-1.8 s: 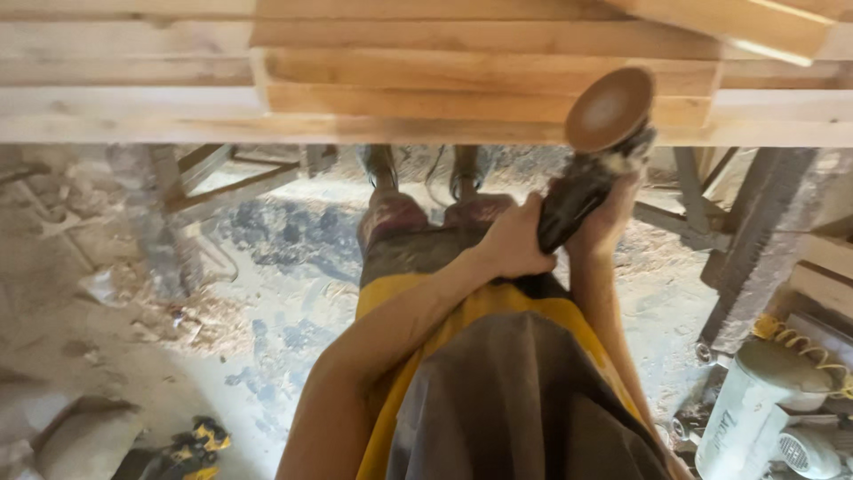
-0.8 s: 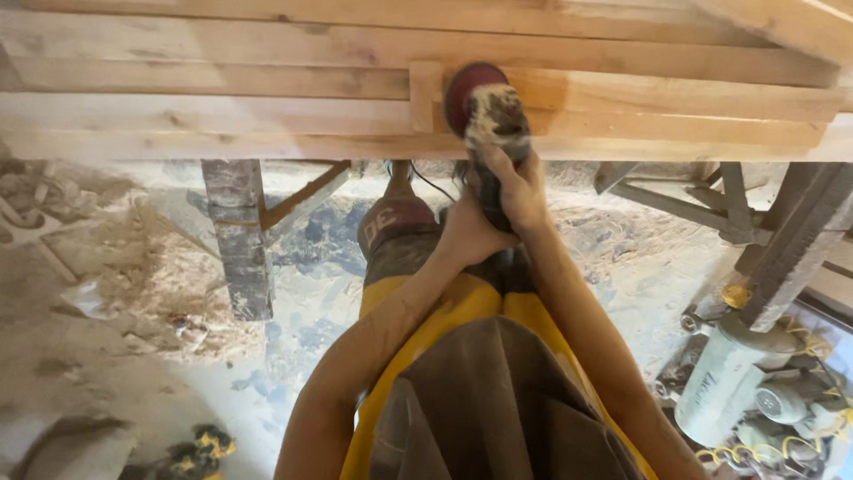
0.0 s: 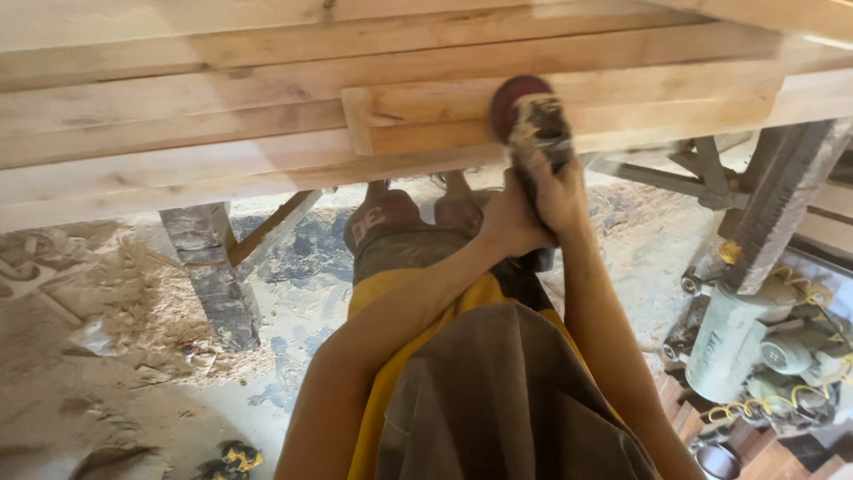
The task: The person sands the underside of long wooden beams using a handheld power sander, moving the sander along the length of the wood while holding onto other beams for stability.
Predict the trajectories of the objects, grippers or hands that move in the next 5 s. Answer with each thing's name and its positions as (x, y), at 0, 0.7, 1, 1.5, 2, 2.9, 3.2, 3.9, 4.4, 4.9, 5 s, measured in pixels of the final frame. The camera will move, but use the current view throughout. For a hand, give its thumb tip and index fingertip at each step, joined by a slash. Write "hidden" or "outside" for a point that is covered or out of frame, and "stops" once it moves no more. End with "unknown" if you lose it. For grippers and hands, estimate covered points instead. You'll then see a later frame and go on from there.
angle grinder with maroon sanding disc: (538, 144) (445, 118) (495, 127) (536, 143) (606, 149) (470, 151) (535, 158) (653, 171) (495, 141) (623, 166) (634, 169)
left hand: (564, 239)/(519, 172) (509, 215)/(452, 143) (532, 224)/(481, 158) (563, 239)/(524, 167) (594, 242)/(570, 173) (507, 245)/(468, 173) (555, 247)/(516, 167) (630, 254)/(610, 179) (546, 241)/(520, 180) (636, 255)/(608, 182) (650, 257)/(622, 179)
right hand: (529, 149)/(526, 141) (435, 139)/(459, 122) (480, 133)/(485, 125) (525, 154)/(547, 151) (604, 145)/(594, 139) (466, 165)/(482, 147) (532, 161)/(542, 144) (658, 168)/(654, 154) (493, 171)/(521, 138) (620, 169)/(626, 163) (633, 168)/(640, 163)

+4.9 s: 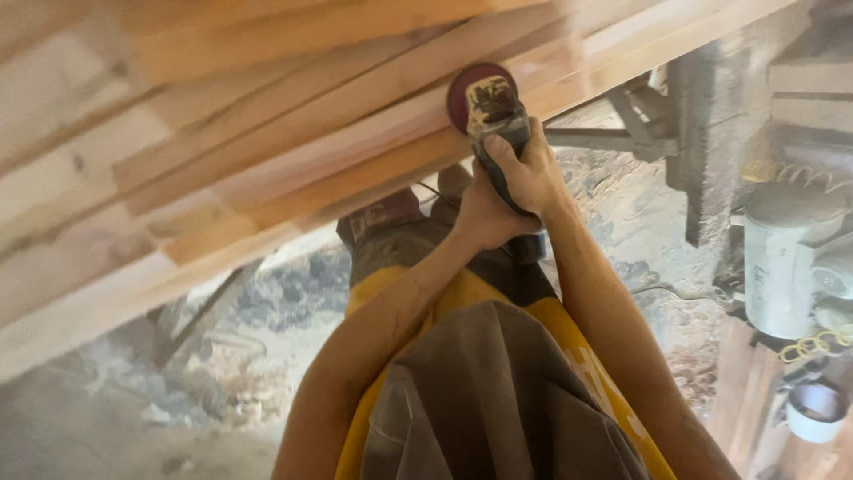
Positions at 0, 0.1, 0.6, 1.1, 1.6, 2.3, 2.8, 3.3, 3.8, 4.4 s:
angle grinder with maroon sanding disc: (498, 133) (516, 129) (490, 126) (562, 100) (452, 130) (489, 129) (554, 112) (523, 110) (476, 137) (514, 125)
left hand: (542, 222)/(495, 152) (560, 217)/(511, 143) (547, 225)/(516, 148) (577, 200)/(542, 120) (528, 216)/(476, 145) (539, 226)/(500, 154) (561, 209)/(524, 131) (553, 203)/(511, 131) (530, 228)/(484, 158) (542, 226)/(495, 145)
right hand: (490, 141)/(508, 125) (512, 130)/(529, 116) (482, 142)/(505, 112) (555, 94)/(547, 84) (447, 145)/(473, 111) (487, 149)/(508, 115) (548, 119)/(555, 106) (520, 116)/(531, 107) (478, 158)/(498, 126) (513, 136)/(520, 104)

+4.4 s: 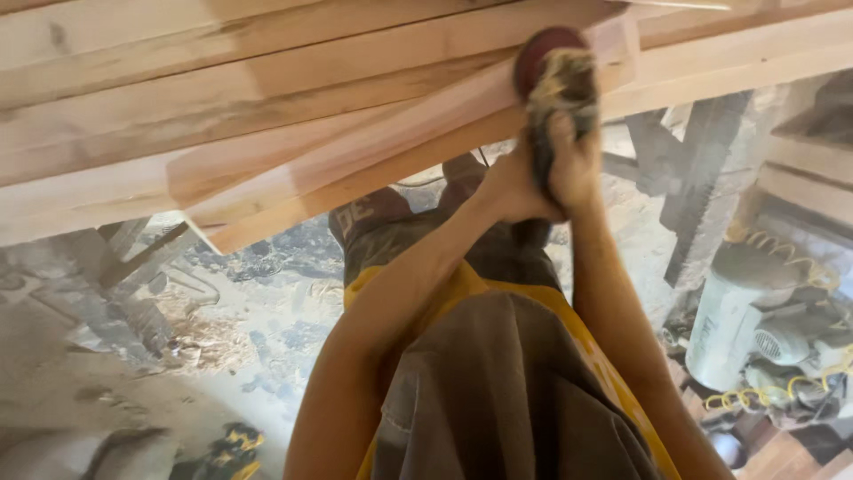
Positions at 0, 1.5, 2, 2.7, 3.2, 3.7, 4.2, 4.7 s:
angle grinder with maroon sanding disc: (560, 109) (628, 184) (673, 220) (543, 183) (374, 180) (329, 177) (371, 166) (328, 174)
short rebated wooden beam: (420, 136) (423, 123) (416, 90) (308, 148) stops
left hand: (564, 220)/(531, 129) (356, 173)/(336, 110) (281, 115)/(266, 74) (414, 199)/(386, 160) (424, 276)/(349, 197) (400, 257)/(330, 198) (428, 256)/(365, 184) (396, 258)/(344, 200)
right hand: (560, 119)/(570, 91) (692, 191)/(630, 167) (736, 230)/(682, 198) (594, 180)/(540, 155) (387, 196)/(367, 181) (331, 187)/(330, 181) (372, 181)/(370, 172) (337, 200)/(345, 183)

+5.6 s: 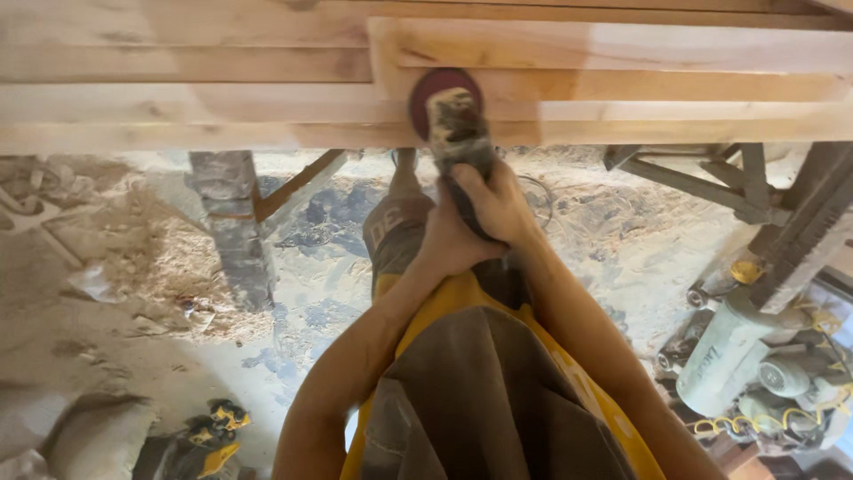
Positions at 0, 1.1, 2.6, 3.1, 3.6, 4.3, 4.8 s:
angle grinder with maroon sanding disc: (460, 144) (495, 157) (513, 166) (603, 163) (656, 170) (576, 164) (703, 177)
left hand: (509, 245)/(459, 169) (542, 255)/(509, 189) (566, 255)/(528, 186) (627, 263)/(591, 190) (670, 267)/(639, 192) (628, 250)/(598, 198) (693, 270)/(671, 199)
right hand: (459, 170)/(457, 157) (501, 189)/(514, 163) (521, 189)/(530, 170) (608, 187)/(600, 171) (661, 190)/(653, 173) (577, 196)/(589, 186) (716, 199)/(701, 180)

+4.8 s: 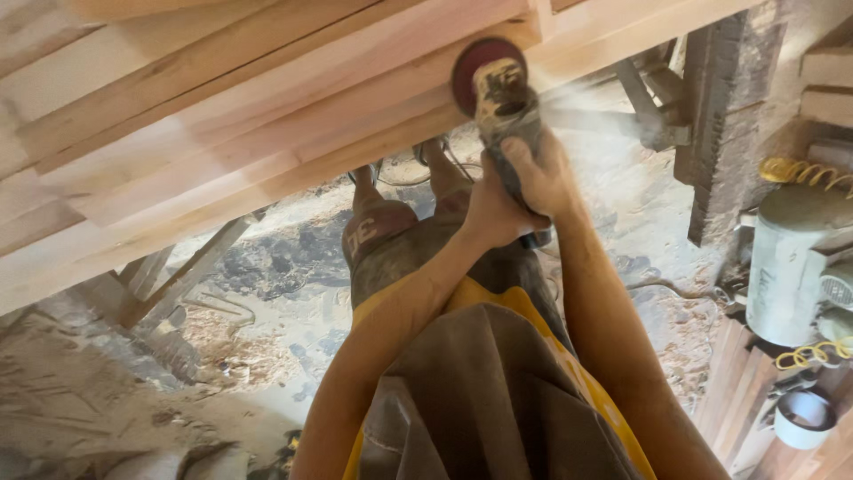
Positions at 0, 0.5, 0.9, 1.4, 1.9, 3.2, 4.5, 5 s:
angle grinder with maroon sanding disc: (507, 117) (499, 119) (401, 156) (455, 136) (523, 109) (478, 138) (616, 205) (620, 212)
short rebated wooden beam: (304, 109) (304, 109) (304, 109) (304, 109) (304, 109) (304, 109) (397, 63) (411, 42)
left hand: (550, 219)/(502, 148) (533, 226)/(493, 138) (495, 234)/(442, 177) (521, 235)/(480, 158) (560, 216)/(510, 142) (537, 233)/(487, 161) (403, 95)/outside (380, 106)/(355, 38)
right hand: (509, 143)/(507, 121) (498, 140)/(493, 123) (406, 186)/(432, 164) (453, 164)/(469, 144) (522, 129)/(524, 116) (483, 164)/(493, 147) (599, 204)/(613, 188) (615, 206)/(614, 196)

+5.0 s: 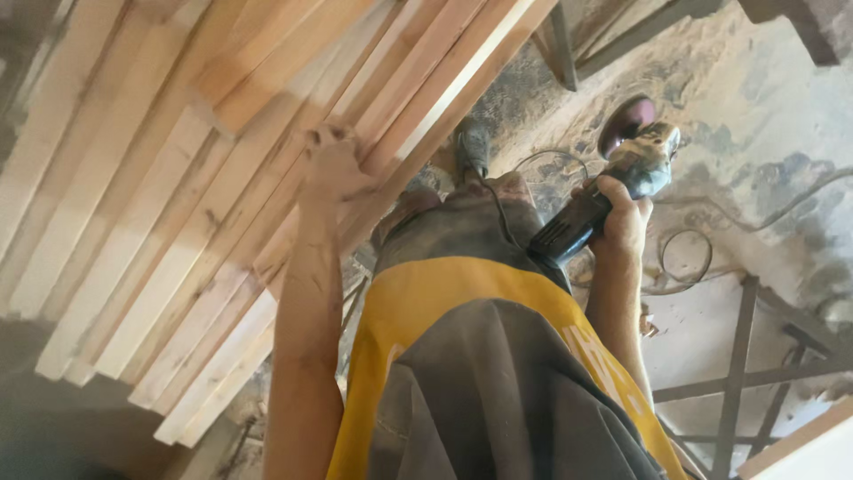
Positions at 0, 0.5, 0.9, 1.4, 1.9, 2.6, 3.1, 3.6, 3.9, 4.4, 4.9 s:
angle grinder with maroon sanding disc: (616, 184) (609, 154) (622, 155) (623, 158) (541, 169) (377, 251) (372, 261) (430, 193) (390, 220) (356, 255) (419, 213)
short rebated wooden beam: (386, 127) (403, 139) (399, 146) (385, 154) (385, 173) stops
left hand: (384, 180)/(351, 142) (390, 194)/(356, 146) (334, 200)/(334, 165) (354, 186)/(335, 151) (442, 249)/(426, 231) (453, 303)/(377, 261) (449, 303)/(389, 264) (502, 268)/(448, 219) (463, 282)/(405, 240) (429, 296)/(378, 257) (497, 274)/(427, 220)
right hand: (605, 181)/(607, 172) (597, 153)/(604, 136) (611, 157)/(616, 141) (609, 165)/(613, 142) (537, 187)/(538, 154) (373, 261)/(374, 253) (367, 273)/(373, 262) (428, 196)/(428, 195) (390, 228)/(385, 221) (353, 268)/(361, 251) (416, 222)/(428, 220)

